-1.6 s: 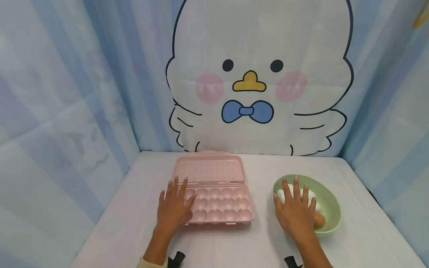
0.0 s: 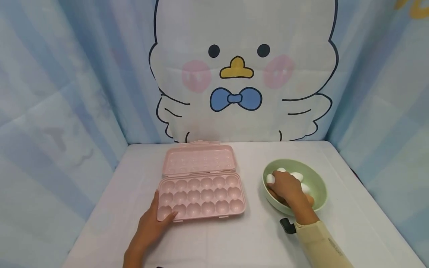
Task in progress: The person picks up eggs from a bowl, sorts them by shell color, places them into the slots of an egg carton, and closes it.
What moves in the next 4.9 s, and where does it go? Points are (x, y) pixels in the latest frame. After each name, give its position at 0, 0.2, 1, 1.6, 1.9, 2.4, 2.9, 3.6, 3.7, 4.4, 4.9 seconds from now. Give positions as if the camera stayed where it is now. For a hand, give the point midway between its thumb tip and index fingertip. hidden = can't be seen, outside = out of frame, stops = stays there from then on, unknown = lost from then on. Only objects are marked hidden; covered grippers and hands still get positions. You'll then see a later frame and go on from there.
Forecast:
white egg: (270, 179) (269, 179) (269, 179) (270, 168) (251, 166) (235, 178) stops
right hand: (271, 181) (270, 181) (267, 178) (267, 168) (250, 166) (234, 178) (233, 178) (232, 179) (232, 179) (256, 163) (281, 177)

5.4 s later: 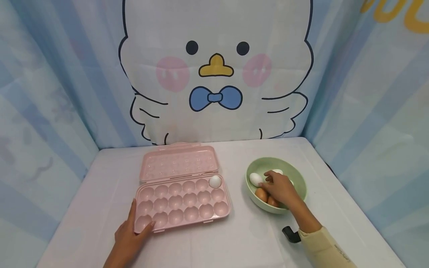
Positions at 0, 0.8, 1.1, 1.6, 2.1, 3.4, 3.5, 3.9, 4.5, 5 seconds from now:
white egg: (256, 179) (253, 178) (253, 177) (251, 169) (237, 166) (206, 179) (206, 179) (205, 183) stops
right hand: (263, 179) (252, 178) (251, 177) (250, 169) (236, 167) (205, 179) (205, 179) (204, 183) stops

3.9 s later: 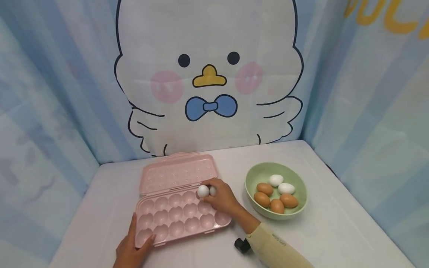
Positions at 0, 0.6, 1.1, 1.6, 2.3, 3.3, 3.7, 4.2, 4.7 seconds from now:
white egg: (276, 180) (276, 180) (276, 180) (276, 180) (276, 180) (276, 180) (276, 179) (269, 180) (258, 177)
right hand: (203, 191) (203, 191) (203, 191) (203, 192) (226, 177) (283, 174) (280, 176) (271, 179) (259, 178)

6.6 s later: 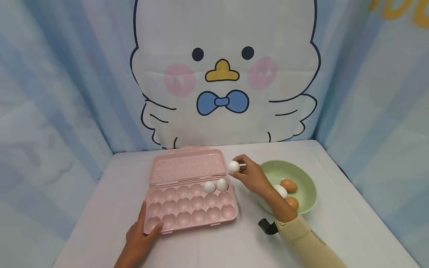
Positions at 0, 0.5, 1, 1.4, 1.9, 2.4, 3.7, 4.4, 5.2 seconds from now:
white egg: (233, 167) (217, 173) (207, 175) (199, 179) (197, 186) stops
right hand: (233, 168) (216, 173) (205, 176) (199, 179) (196, 186) (195, 186) (198, 187) (200, 185) (262, 175)

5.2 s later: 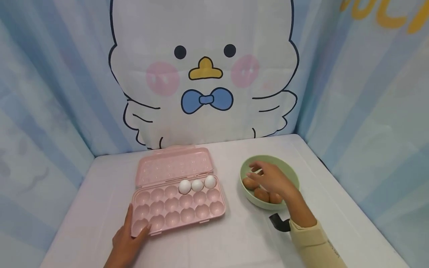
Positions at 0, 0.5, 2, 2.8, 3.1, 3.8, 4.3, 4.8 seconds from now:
white egg: (266, 186) (266, 186) (248, 174) (245, 170) (237, 162) (192, 176) (178, 178) (172, 184)
right hand: (248, 171) (272, 177) (249, 173) (243, 169) (234, 162) (192, 176) (177, 178) (171, 182)

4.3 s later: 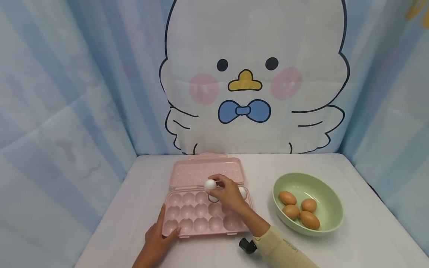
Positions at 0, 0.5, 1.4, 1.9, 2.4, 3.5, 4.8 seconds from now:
white egg: (210, 185) (204, 190) (201, 196) stops
brown egg: (287, 198) (287, 198) (287, 198) (287, 198) (287, 198) (286, 204) (269, 191)
right hand: (209, 184) (203, 188) (200, 193) (224, 178) (285, 185) (281, 200) (266, 189)

